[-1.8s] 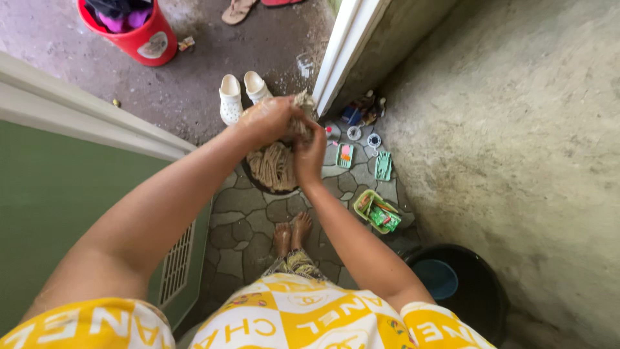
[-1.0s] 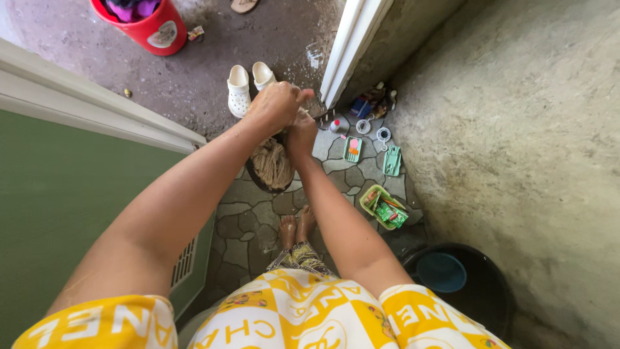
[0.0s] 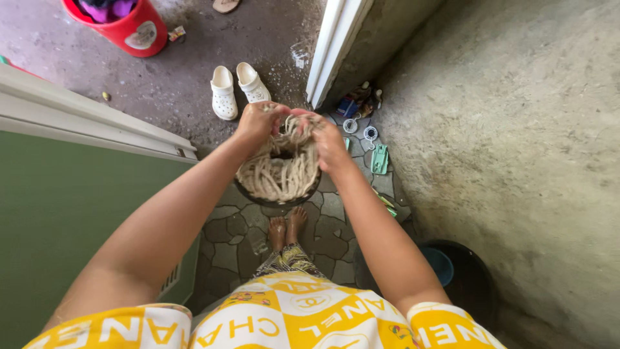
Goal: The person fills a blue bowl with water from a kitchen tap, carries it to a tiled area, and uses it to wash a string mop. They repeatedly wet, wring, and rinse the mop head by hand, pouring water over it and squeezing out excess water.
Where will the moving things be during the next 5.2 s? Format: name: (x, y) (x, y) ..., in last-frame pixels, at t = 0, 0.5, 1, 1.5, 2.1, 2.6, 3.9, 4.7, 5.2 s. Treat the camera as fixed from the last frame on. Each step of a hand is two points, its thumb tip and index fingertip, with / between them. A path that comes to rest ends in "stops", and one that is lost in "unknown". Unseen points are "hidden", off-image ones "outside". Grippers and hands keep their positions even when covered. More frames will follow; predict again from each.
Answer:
string mop with round black head: (281, 163) (283, 150) (285, 139) (288, 148) (302, 152) (298, 156) (290, 156) (298, 128) (308, 137)
left hand: (283, 104)/(287, 113) (286, 86)/(283, 99) (264, 63)/(259, 81) (280, 171)/(288, 129) (319, 180)/(308, 144) (320, 147)/(310, 158) (319, 140)/(314, 139) (302, 96)/(308, 94) (317, 116)/(302, 118)
right hand: (299, 122)/(294, 115) (305, 91)/(303, 107) (250, 176)/(277, 140) (284, 154)/(296, 146) (318, 117)/(318, 131) (317, 122)/(316, 137) (332, 105)/(329, 128) (297, 148)/(312, 121) (311, 151)/(314, 110)

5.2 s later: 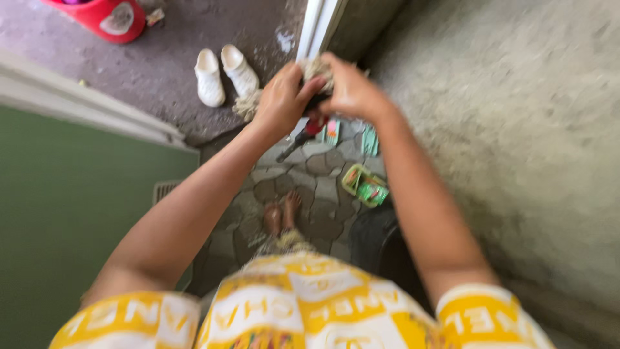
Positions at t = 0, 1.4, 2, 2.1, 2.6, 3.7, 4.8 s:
string mop with round black head: (308, 99) (312, 105) (303, 62) (303, 64) (301, 70) (369, 131) (417, 194)
blue plastic water dipper: (447, 234) (447, 234) (447, 234) (447, 234) (447, 234) (447, 234) (538, 194)
left hand: (317, 76)/(301, 80) (272, 47)/(274, 78) outside outside outside (351, 145)/(347, 143) (405, 202)/(410, 184)
right hand: (312, 112)/(312, 70) (360, 31)/(359, 63) (295, 101)/(289, 75) (287, 101)/(281, 72) (297, 104)/(306, 85) (430, 245)/(419, 235) (451, 193)/(451, 190)

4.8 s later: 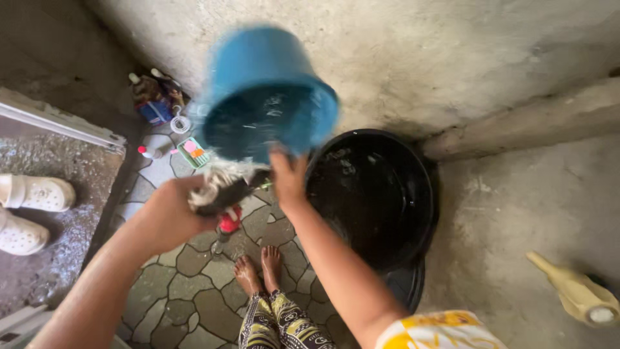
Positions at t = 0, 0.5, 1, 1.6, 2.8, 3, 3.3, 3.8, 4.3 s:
string mop with round black head: (229, 192) (150, 170) (187, 194) (176, 189) (175, 224) (174, 235) (159, 241) (192, 234) (148, 266)
blue plastic water dipper: (266, 102) (96, 55) (61, 125) (70, 157) (178, 286) stops
left hand: (217, 218)/(214, 188) (145, 128)/(157, 115) (188, 169)/(181, 158) (169, 161)/(171, 166) (127, 245)/(133, 241) (129, 253)/(170, 232) (122, 267)/(133, 225) (173, 266)/(156, 234) (131, 243)/(139, 253)
right hand: (278, 147)/(280, 141) (147, 89)/(167, 127) (134, 106)/(148, 127) (156, 139)/(158, 138) (203, 186)/(188, 196) (187, 196)/(163, 218) (166, 203)/(154, 217) (192, 172)/(199, 190) (147, 286)/(148, 264)

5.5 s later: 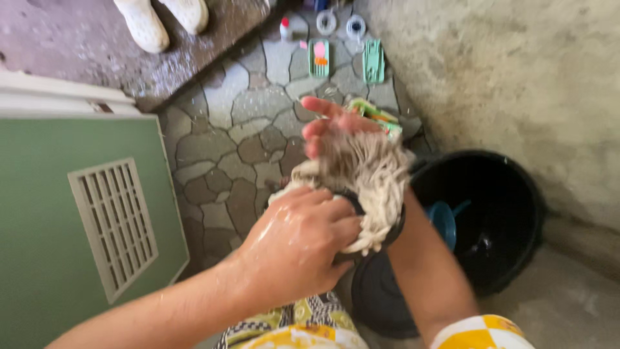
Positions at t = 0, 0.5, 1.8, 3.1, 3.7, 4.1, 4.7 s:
string mop with round black head: (354, 189) (317, 180) (313, 200) (257, 179) (273, 169) (292, 190) (260, 182)
left hand: (344, 258)/(345, 238) (303, 219)/(300, 191) (281, 257)/(279, 228) (274, 191)/(289, 145) (250, 183)/(241, 140) (288, 218)/(271, 199) (199, 165)/(209, 181)
right hand: (342, 124)/(306, 122) (368, 158)/(328, 155) (319, 147)/(315, 144) (247, 228)/(297, 123) (292, 202)/(293, 142) (271, 214)/(272, 191) (287, 197)/(287, 160)

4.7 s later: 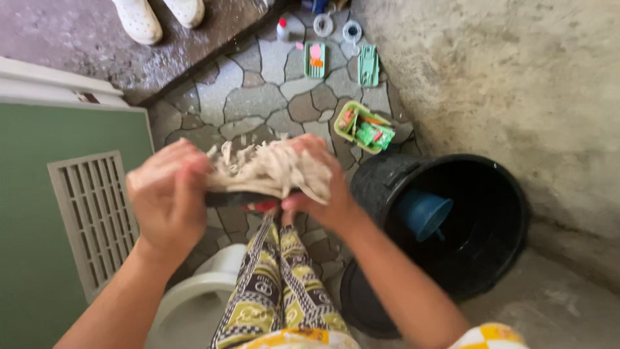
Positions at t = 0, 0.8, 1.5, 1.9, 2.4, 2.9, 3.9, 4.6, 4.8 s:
string mop with round black head: (262, 177) (276, 172) (288, 171) (286, 173) (294, 173) (303, 162) (305, 157) (307, 164) (302, 156)
left hand: (200, 157)/(209, 175) (296, 199)/(260, 176) (302, 191)/(273, 167) (295, 196)/(279, 165) (303, 191)/(283, 168) (305, 190)/(288, 162) (301, 189)/(291, 163) (306, 192)/(295, 170) (307, 188)/(298, 168)
right hand: (290, 194)/(289, 157) (311, 165)/(300, 160) (329, 157)/(307, 160) (306, 151)/(304, 156) (320, 142)/(314, 145) (332, 144)/(331, 141) (339, 136)/(334, 133) (346, 145)/(327, 153) (350, 132)/(338, 138)

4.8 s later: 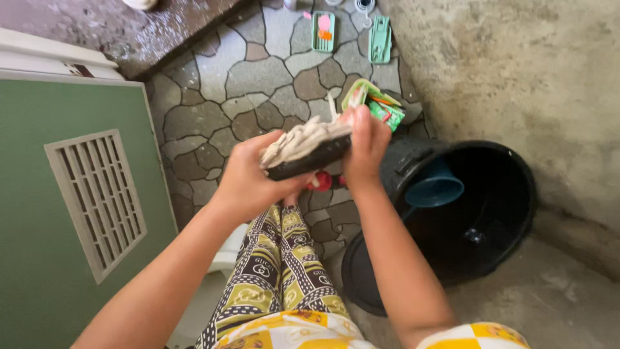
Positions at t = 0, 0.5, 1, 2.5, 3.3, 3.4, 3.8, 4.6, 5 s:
string mop with round black head: (306, 150) (299, 163) (294, 160) (263, 132) (248, 109) (278, 96) (333, 39) (429, 47) (475, 51)
blue plastic water dipper: (433, 186) (433, 186) (433, 186) (433, 186) (433, 186) (433, 186) (433, 186) (438, 179) (463, 186)
left hand: (312, 187)/(302, 164) (302, 183)/(282, 150) (299, 178)/(286, 169) (336, 247)/(310, 231) (207, 113)/(175, 5) (241, 117)/outside (291, 51)/outside unknown
right hand: (358, 124)/(344, 129) (310, 124)/(308, 137) (340, 129)/(313, 140) (288, 123)/(277, 114) (296, 24)/outside (350, 6)/outside (449, 123)/(463, 118) (413, 197)/(417, 199) (438, 200)/(422, 206)

